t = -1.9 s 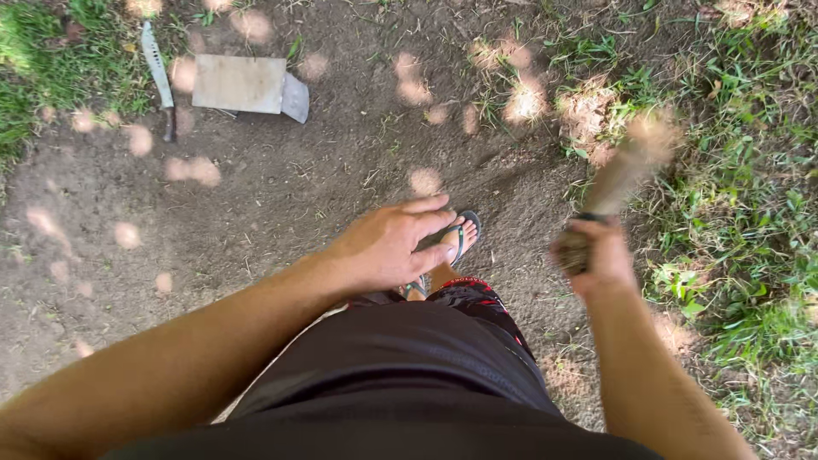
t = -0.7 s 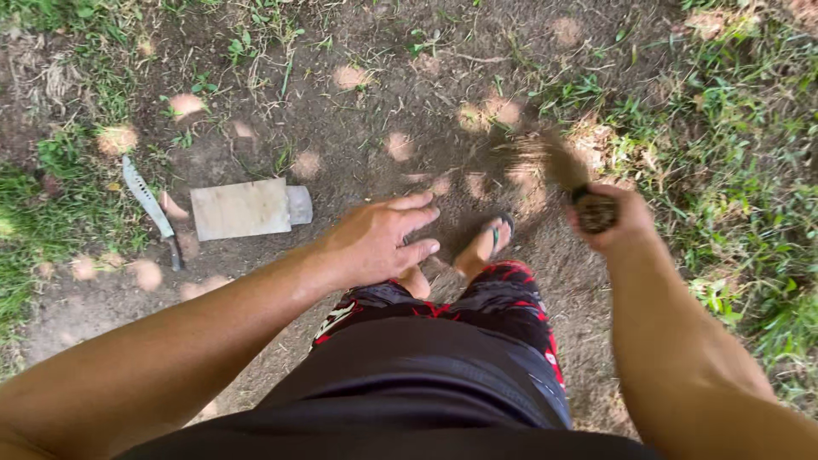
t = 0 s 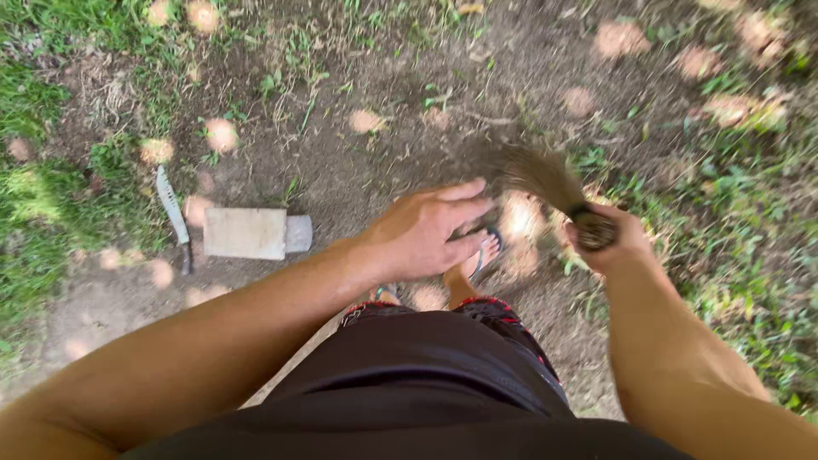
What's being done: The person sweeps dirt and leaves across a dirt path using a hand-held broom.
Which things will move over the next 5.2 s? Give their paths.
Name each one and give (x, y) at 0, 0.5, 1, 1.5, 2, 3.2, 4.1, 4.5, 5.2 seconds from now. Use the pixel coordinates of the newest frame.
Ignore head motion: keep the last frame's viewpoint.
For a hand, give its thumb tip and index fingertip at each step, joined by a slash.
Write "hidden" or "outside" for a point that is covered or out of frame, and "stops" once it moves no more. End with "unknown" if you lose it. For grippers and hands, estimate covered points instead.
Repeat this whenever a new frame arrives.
stick hand broom with black band: (560, 192) (588, 202) (478, 176) (406, 137) (450, 92) (178, 107) (107, 50) outside outside
left hand: (480, 240)/(488, 204) (526, 167)/(526, 119) (410, 143)/(417, 98) (242, 84)/(249, 38) (163, 88)/(174, 49) (178, 76)/(162, 52) (104, 10)/outside (75, 17)/(82, 3) outside
right hand: (597, 204)/(588, 208) (610, 226)/(604, 232) (496, 179)/(489, 192) (411, 152)/(415, 154) (422, 95)/(435, 105) (248, 107)/(248, 122) (193, 66)/(188, 77) outside outside

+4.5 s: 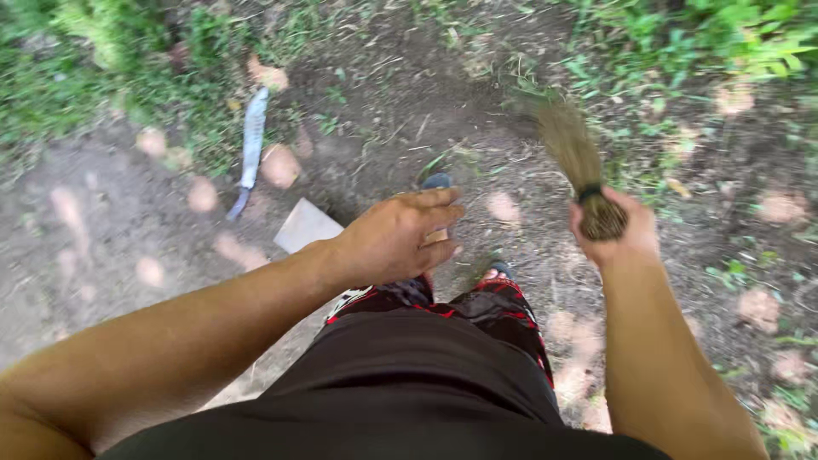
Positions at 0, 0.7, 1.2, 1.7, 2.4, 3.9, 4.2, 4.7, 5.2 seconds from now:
stick hand broom with black band: (580, 166) (631, 223) (558, 99) outside outside outside outside outside (807, 205)
left hand: (454, 252)/(461, 213) (573, 230)/(583, 188) (648, 261)/(662, 218) (701, 254)/(703, 226) outside (584, 5)/outside outside outside outside
right hand: (607, 190)/(598, 186) (614, 237)/(616, 228) (580, 109)/(566, 117) (793, 298)/(792, 283) outside outside outside (616, 10)/(601, 19) (764, 243)/(764, 229)

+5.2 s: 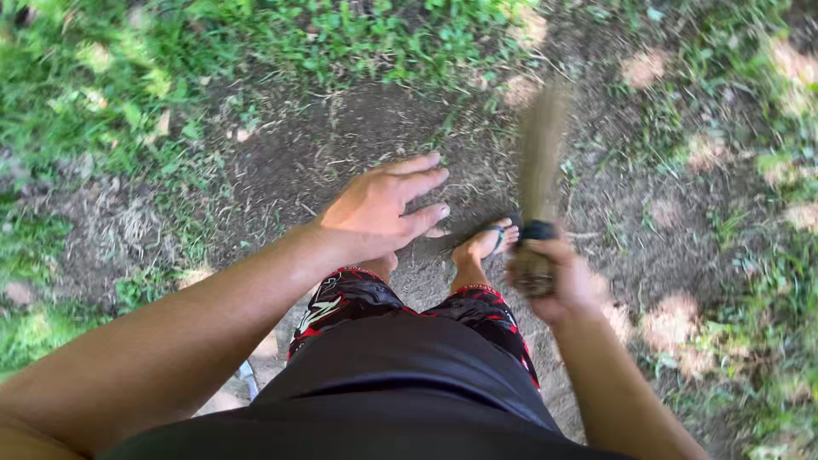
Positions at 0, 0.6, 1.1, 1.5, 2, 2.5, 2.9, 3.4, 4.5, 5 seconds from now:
stick hand broom with black band: (541, 192) (780, 235) (803, 260) (665, 115) outside outside outside outside outside outside
left hand: (439, 214)/(443, 170) (648, 257)/(656, 216) (783, 245)/(788, 197) outside outside outside outside outside outside outside
right hand: (532, 244)/(535, 222) (728, 265)/(750, 247) (775, 278)/(771, 266) (696, 187)/(676, 170) outside outside/(816, 139) outside outside outside outside

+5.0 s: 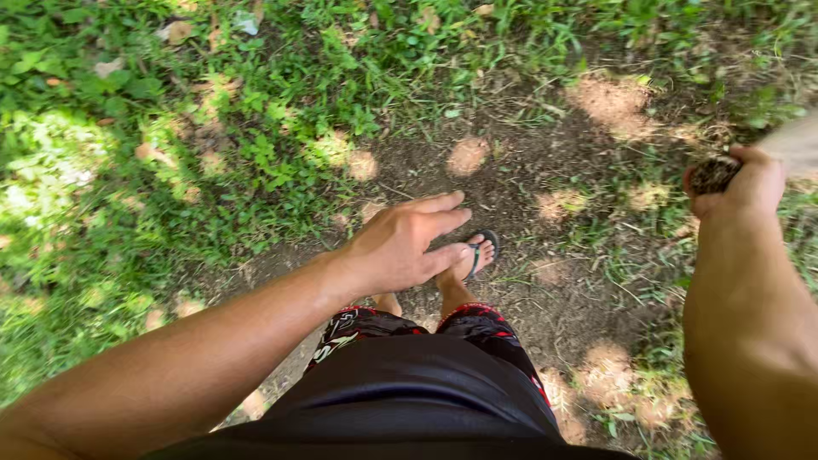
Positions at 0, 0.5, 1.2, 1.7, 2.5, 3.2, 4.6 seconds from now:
stick hand broom with black band: (782, 151) (585, 259) (645, 232) (809, 147) outside outside (624, 210)
left hand: (461, 256)/(464, 213) (589, 270)/(608, 223) (642, 275)/(674, 226) (760, 116)/(785, 75) outside outside outside
right hand: (726, 151)/(740, 152) (607, 284)/(601, 278) (663, 258)/(657, 254) (778, 194)/(777, 183) outside outside (650, 184)/(634, 182)

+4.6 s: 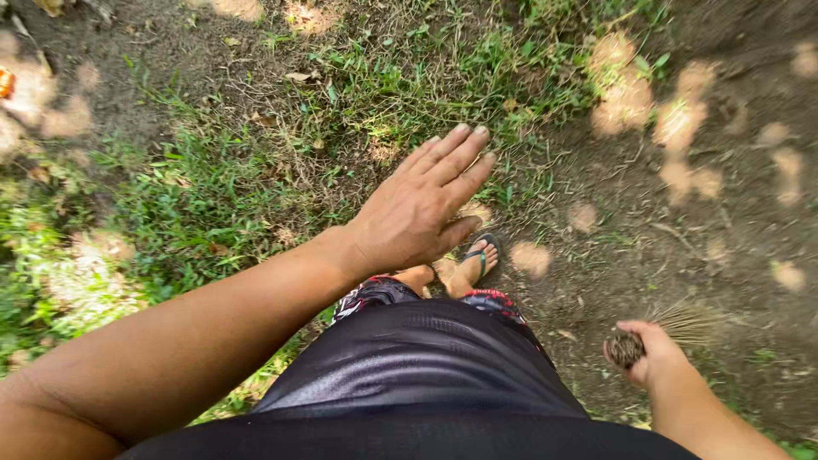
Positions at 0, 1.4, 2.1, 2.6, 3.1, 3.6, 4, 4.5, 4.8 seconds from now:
stick hand broom with black band: (660, 332) (576, 178) (542, 202) (696, 317) (587, 200) (493, 224) (348, 103) (299, 60) (296, 81)
left hand: (478, 225)/(491, 154) (657, 268)/(693, 215) (635, 279)/(664, 230) (577, 259)/(595, 206) (619, 260)/(637, 205) (455, 221)/(459, 175) (290, 142)/(290, 95) (210, 125)/(208, 81) (203, 116)/(206, 73)
right hand: (614, 323)/(615, 328) (598, 323)/(603, 283) (564, 322)/(564, 310) (657, 350)/(660, 354) (603, 304)/(606, 288) (471, 237)/(467, 243) (357, 188)/(368, 176) (295, 96)/(309, 103) (299, 164)/(312, 153)

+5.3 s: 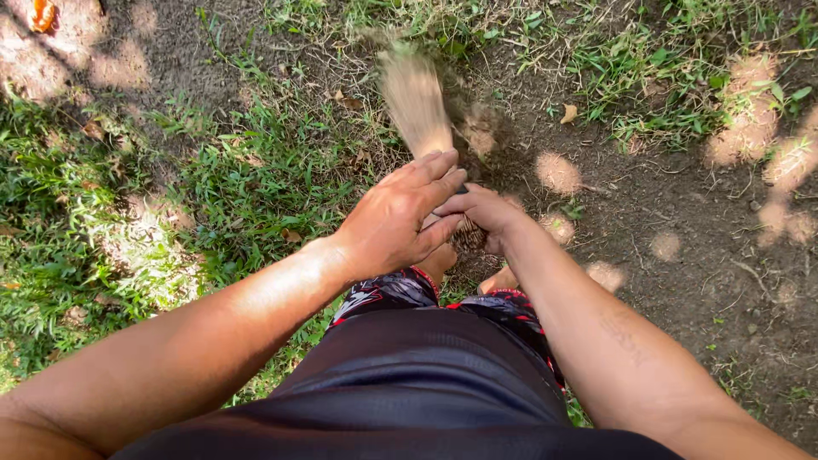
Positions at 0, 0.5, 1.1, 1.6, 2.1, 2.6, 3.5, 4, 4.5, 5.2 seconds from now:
stick hand broom with black band: (427, 130) (510, 213) (452, 147) (446, 77) (649, 306) (776, 191) outside (776, 51) (802, 59) outside
left hand: (458, 224)/(463, 171) (458, 224)/(463, 171) (454, 206)/(460, 147) (459, 207)/(468, 150) (630, 238)/(674, 183) outside outside outside outside outside
right hand: (447, 208)/(453, 188) (480, 235)/(477, 236) (443, 210)/(431, 208) (459, 142)/(455, 114) (655, 295)/(651, 295) (736, 306)/(741, 271) (782, 229)/(793, 203) (748, 118)/(734, 113) (756, 148)/(750, 148) (756, 64)/(758, 39)

